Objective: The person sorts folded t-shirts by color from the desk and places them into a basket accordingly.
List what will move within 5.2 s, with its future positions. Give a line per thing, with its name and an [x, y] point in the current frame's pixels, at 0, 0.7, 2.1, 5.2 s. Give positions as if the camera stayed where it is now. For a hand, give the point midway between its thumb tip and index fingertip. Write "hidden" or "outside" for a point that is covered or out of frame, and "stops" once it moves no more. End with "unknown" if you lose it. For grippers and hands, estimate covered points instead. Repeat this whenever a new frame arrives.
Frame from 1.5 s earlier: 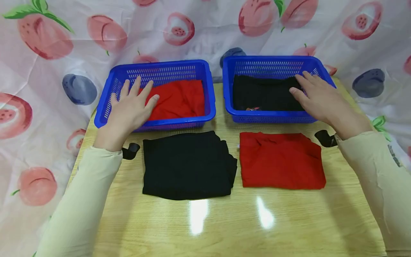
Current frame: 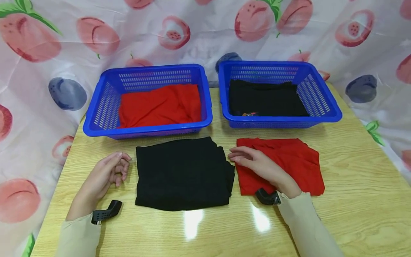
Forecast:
left hand: [127, 158] [140, 170] [156, 174] [157, 172]
right hand: [234, 154] [225, 163] [222, 160] [221, 163]

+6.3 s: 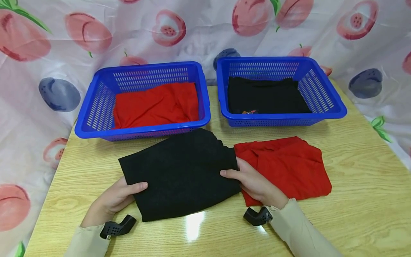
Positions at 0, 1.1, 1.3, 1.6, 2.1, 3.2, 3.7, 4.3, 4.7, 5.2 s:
folded black t-shirt: [180, 175] [180, 177] [179, 177] [179, 177] [180, 175] [191, 161] [200, 149] [198, 123] [207, 103] [226, 76]
left hand: [152, 176] [143, 178] unknown
right hand: [220, 164] [221, 167] [221, 167] [221, 167] [224, 165] [234, 157] [247, 149] [253, 124] [266, 105] [289, 72]

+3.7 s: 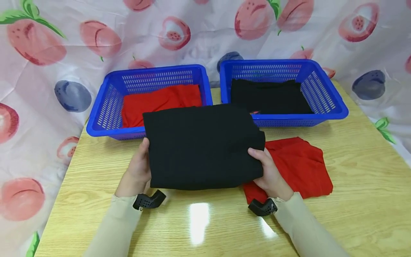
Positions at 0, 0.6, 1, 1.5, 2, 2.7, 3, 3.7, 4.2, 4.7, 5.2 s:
folded black t-shirt: [202, 147] [201, 122] [209, 102] [227, 77] [236, 72] [250, 74] [253, 74] [259, 78] [269, 79] [283, 77] [284, 79]
left hand: [155, 140] [155, 112] [161, 90] [175, 72] [187, 68] [209, 69] [211, 70] [219, 77] [233, 80] [238, 82] [249, 90]
right hand: [248, 147] [252, 123] [265, 105] [287, 73] [292, 69] [302, 70] [302, 71] [303, 70] [310, 71] [321, 72] [322, 75]

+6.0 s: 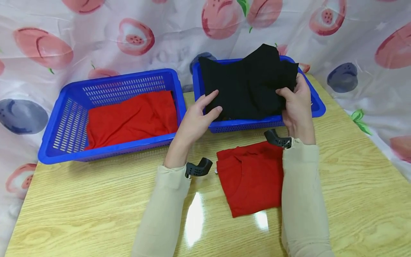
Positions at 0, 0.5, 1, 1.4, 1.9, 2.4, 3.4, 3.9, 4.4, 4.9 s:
folded black t-shirt: [249, 86] [249, 88] [247, 90] [247, 90] [247, 91] [247, 92] [249, 92] [250, 92] [250, 94] [250, 97]
right hand: [280, 80] [281, 82] [277, 87] [278, 89] [278, 89] [280, 88] [285, 88] [287, 88] [287, 85] [291, 81]

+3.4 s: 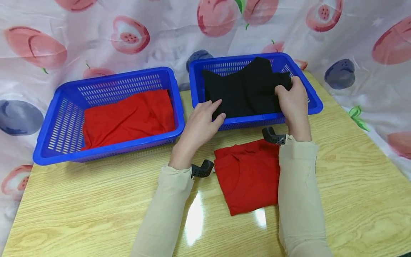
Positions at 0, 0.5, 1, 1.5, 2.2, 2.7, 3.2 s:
folded black t-shirt: [245, 90] [246, 90] [246, 92] [246, 95] [240, 97] stops
left hand: [224, 108] [225, 109] [224, 110] [225, 111] [226, 114] [227, 116] [230, 120]
right hand: [282, 86] [284, 86] [284, 83] [287, 78] [280, 84] [271, 90] [276, 77]

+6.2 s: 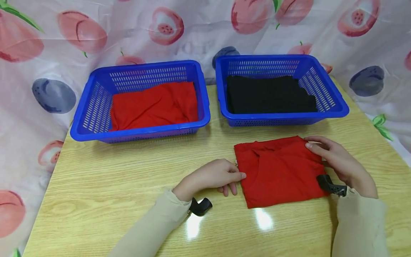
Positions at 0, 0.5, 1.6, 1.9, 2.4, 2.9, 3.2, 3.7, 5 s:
folded red t-shirt: [281, 171] [281, 171] [260, 163] [257, 160] [250, 160] [250, 160] [250, 160] [244, 155] [250, 153]
left hand: [243, 181] [248, 184] [242, 158] [235, 152] [233, 149] [232, 148] [230, 145] [225, 143] [222, 138]
right hand: [307, 142] [301, 142] [284, 141] [281, 139] [274, 148] [273, 149] [273, 150] [271, 152] unknown

